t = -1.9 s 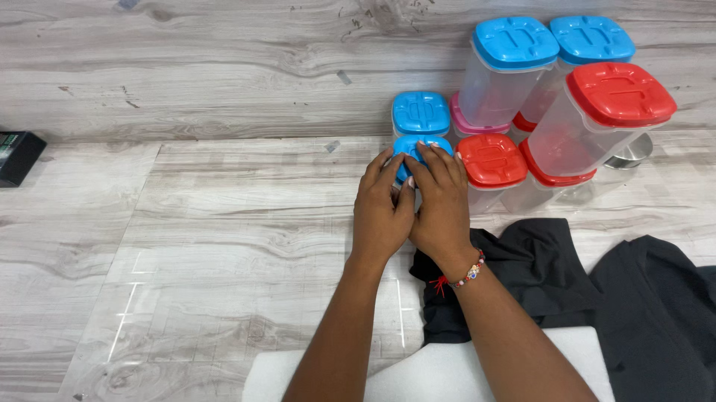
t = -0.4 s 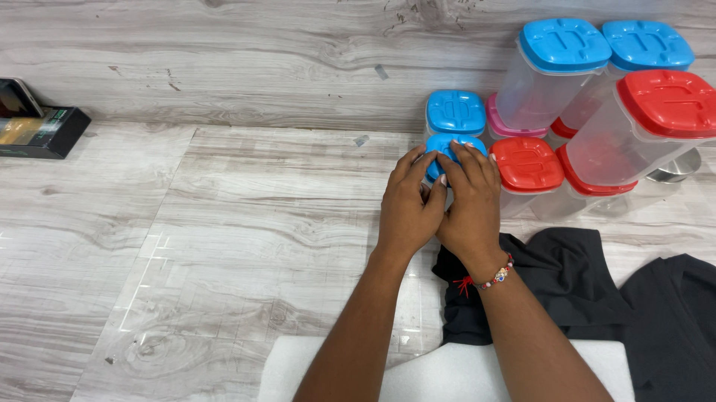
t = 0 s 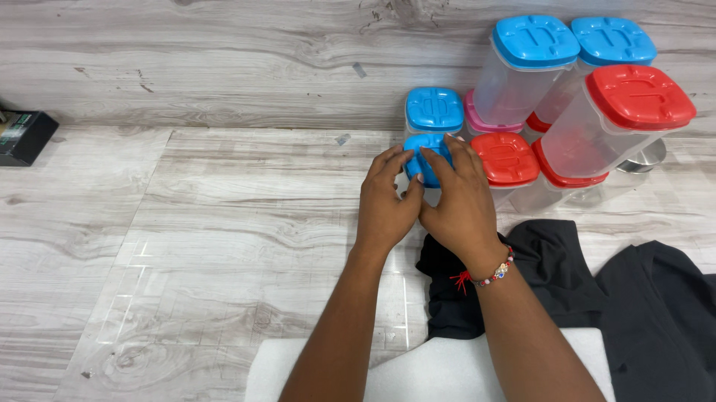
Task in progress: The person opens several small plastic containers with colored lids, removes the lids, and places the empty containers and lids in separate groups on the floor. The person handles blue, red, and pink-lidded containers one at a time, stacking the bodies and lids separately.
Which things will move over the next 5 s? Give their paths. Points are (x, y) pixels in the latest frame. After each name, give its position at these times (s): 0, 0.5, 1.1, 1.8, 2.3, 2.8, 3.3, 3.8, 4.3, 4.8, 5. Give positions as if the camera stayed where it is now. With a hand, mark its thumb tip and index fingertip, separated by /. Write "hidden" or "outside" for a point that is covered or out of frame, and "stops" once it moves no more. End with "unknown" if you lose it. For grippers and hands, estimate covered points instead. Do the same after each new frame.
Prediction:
small blue lid: (431, 157) (416, 181) (404, 165) (389, 167) (379, 166) (382, 164) (394, 173) (377, 206) (375, 211) (366, 200) (367, 206)
small clear plastic container: (431, 195) (436, 214) (435, 205) (424, 195) (416, 195) (417, 193) (414, 203) (395, 221) (397, 222) (405, 203) (395, 211)
left hand: (421, 177)/(414, 147) (436, 217)/(410, 154) (413, 191)/(402, 138) (415, 171)/(400, 138) (409, 172)/(387, 137) (412, 172)/(387, 134) (417, 190)/(390, 136) (377, 145)/(372, 173) (365, 150)/(375, 172) (327, 144)/(350, 167) (338, 140)/(359, 162)
right hand: (416, 190)/(425, 148) (413, 232)/(407, 164) (404, 234)/(428, 140) (384, 227)/(413, 145) (377, 225)/(411, 142) (379, 222)/(410, 138) (383, 249)/(426, 153) (378, 257)/(384, 166) (383, 256)/(383, 171) (388, 242)/(402, 161) (382, 248)/(389, 161)

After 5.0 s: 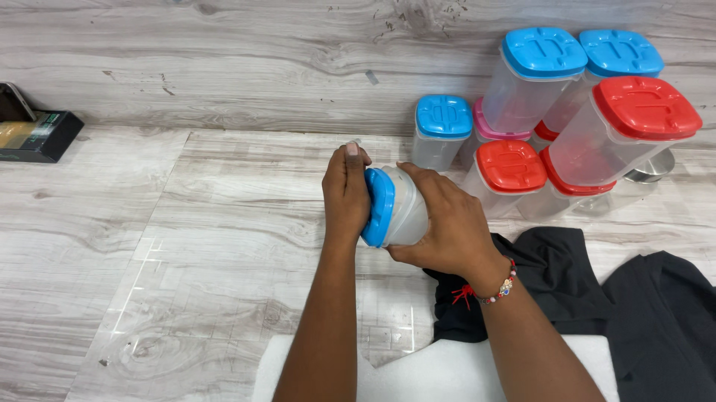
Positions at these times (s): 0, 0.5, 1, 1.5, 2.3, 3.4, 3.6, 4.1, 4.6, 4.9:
small blue lid: (377, 207) (397, 187) (387, 168) (380, 192) (289, 167) (242, 167) (242, 166) (300, 167) (250, 250) (247, 255)
small clear plastic container: (406, 210) (420, 199) (423, 183) (415, 207) (371, 155) (298, 129) stops
left hand: (351, 143)/(370, 165) (393, 151)/(394, 154) (423, 187)/(379, 137) (404, 201)/(378, 164) (294, 157)/(283, 144) (276, 156)/(239, 159) (274, 150)/(236, 147) (330, 168)/(285, 141) (282, 249)/(242, 224) (276, 256)/(235, 229)
right hand: (392, 248)/(400, 163) (385, 235)/(424, 146) (387, 221)/(430, 142) (388, 235)/(428, 175) (337, 181)/(402, 124) (267, 157)/(331, 110) (320, 155)/(359, 132) (366, 210)/(370, 201) stops

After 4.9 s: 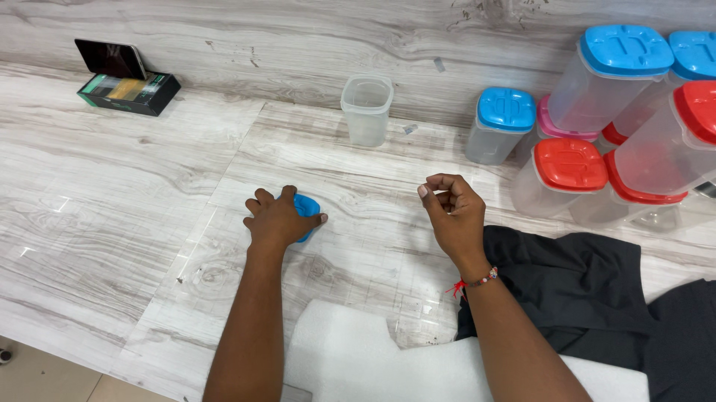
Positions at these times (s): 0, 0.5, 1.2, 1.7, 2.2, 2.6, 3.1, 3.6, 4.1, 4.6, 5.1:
small blue lid: (302, 213) (313, 237) (394, 274) stops
small blue lid: (507, 108) (507, 108) (507, 108) (507, 108) (506, 106) (484, 107) (487, 156) (478, 164) (474, 160) (469, 178) (455, 195)
small clear plastic container: (493, 144) (493, 144) (493, 144) (493, 144) (490, 139) (477, 142) (500, 195) (488, 208) (485, 202) (493, 209) (480, 213)
left hand: (325, 222)/(292, 192) (339, 239)/(295, 206) (436, 166)/(401, 145) (462, 142)/(454, 141) (446, 126)/(442, 130) (442, 119)/(437, 123) (508, 181)/(481, 116) (500, 180)/(493, 124) (495, 160)/(487, 126) (492, 167)/(484, 141) (465, 122)/(446, 156)
right hand: (421, 189)/(427, 184) (429, 187)/(434, 181) (483, 165)/(486, 166) (532, 150)/(559, 139) (457, 130)/(536, 114) (444, 132)/(519, 111) (456, 206)/(499, 136) (446, 224)/(482, 134) (442, 208)/(475, 133) (451, 228)/(469, 154) (442, 236)/(456, 156)

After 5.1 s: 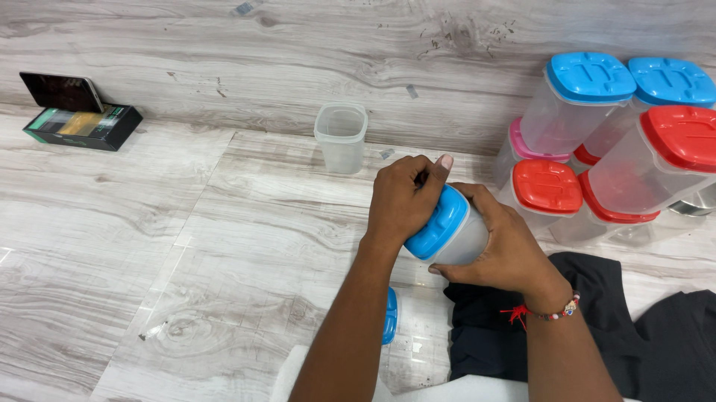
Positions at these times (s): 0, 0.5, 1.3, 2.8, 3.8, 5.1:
small blue lid: (440, 222) (437, 223) (435, 224) (432, 216) (307, 184) (270, 179)
small clear plastic container: (465, 240) (465, 238) (460, 239) (456, 227) (405, 211) (333, 175)
left hand: (451, 157)/(432, 189) (430, 159)/(434, 188) (425, 158)/(434, 186) (437, 156)/(423, 178) (257, 154)/(292, 160) (239, 154)/(266, 160)
right hand: (434, 273)/(443, 190) (438, 274)/(444, 191) (440, 272)/(448, 188) (427, 260)/(451, 182) (398, 232)/(428, 176) (337, 198)/(365, 153)

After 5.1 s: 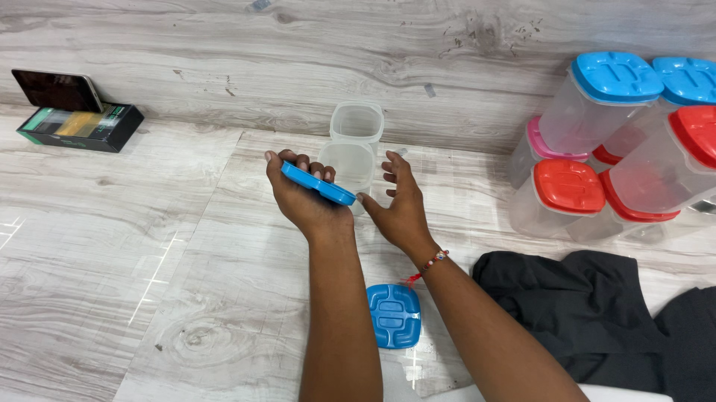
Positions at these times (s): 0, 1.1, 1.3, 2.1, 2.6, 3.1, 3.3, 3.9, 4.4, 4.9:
small blue lid: (318, 184) (463, 221) (406, 265) (393, 319) (384, 325) (354, 315) stops
small red lid: (568, 185) (568, 185) (568, 185) (568, 185) (568, 185) (568, 185) (575, 187) (536, 178) (494, 164) (482, 188)
clear plastic container: (539, 214) (539, 214) (539, 214) (539, 214) (539, 214) (539, 214) (544, 211) (527, 211) (514, 206) (505, 236)
left hand: (266, 155)/(293, 162) (461, 273)/(455, 183) (395, 313)/(403, 232) (388, 364)/(401, 282) (383, 361)/(395, 293) (422, 312)/(423, 230) (518, 252)/(501, 174) (545, 232)/(522, 170) (533, 194)/(487, 141) (535, 199)/(514, 162)
right hand: (359, 199)/(389, 153) (473, 212)/(467, 231) (478, 206)/(468, 209) (475, 212)/(470, 206) (483, 208)/(479, 201) (564, 185)/(590, 183) (548, 199)/(596, 176) (514, 201)/(595, 158) (482, 224)/(580, 138) (492, 257)/(506, 169)

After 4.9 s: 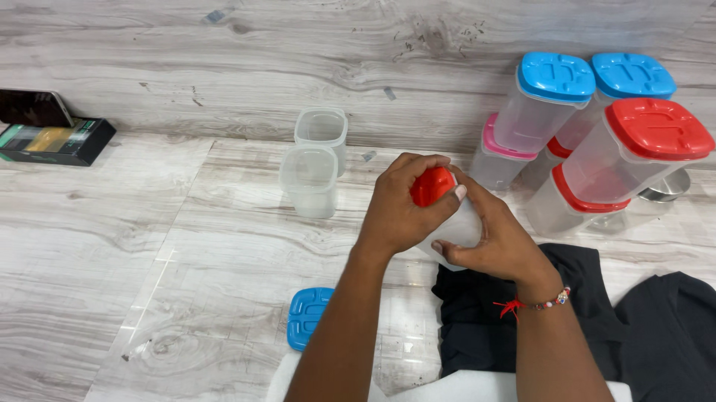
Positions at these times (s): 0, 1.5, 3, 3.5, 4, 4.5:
small red lid: (432, 186) (430, 229) (422, 231) (416, 224) (427, 198) (371, 162)
clear plastic container: (455, 231) (457, 234) (454, 231) (447, 225) (447, 219) (412, 207)
left hand: (464, 194)/(447, 160) (421, 166)/(425, 187) (414, 165)/(421, 185) (403, 160)/(405, 174) (435, 171)/(427, 156) (411, 176)/(371, 116)
right hand: (432, 252)/(440, 167) (425, 281)/(427, 193) (418, 280)/(431, 191) (410, 273)/(419, 190) (406, 244)/(434, 160) (388, 236)/(428, 164)

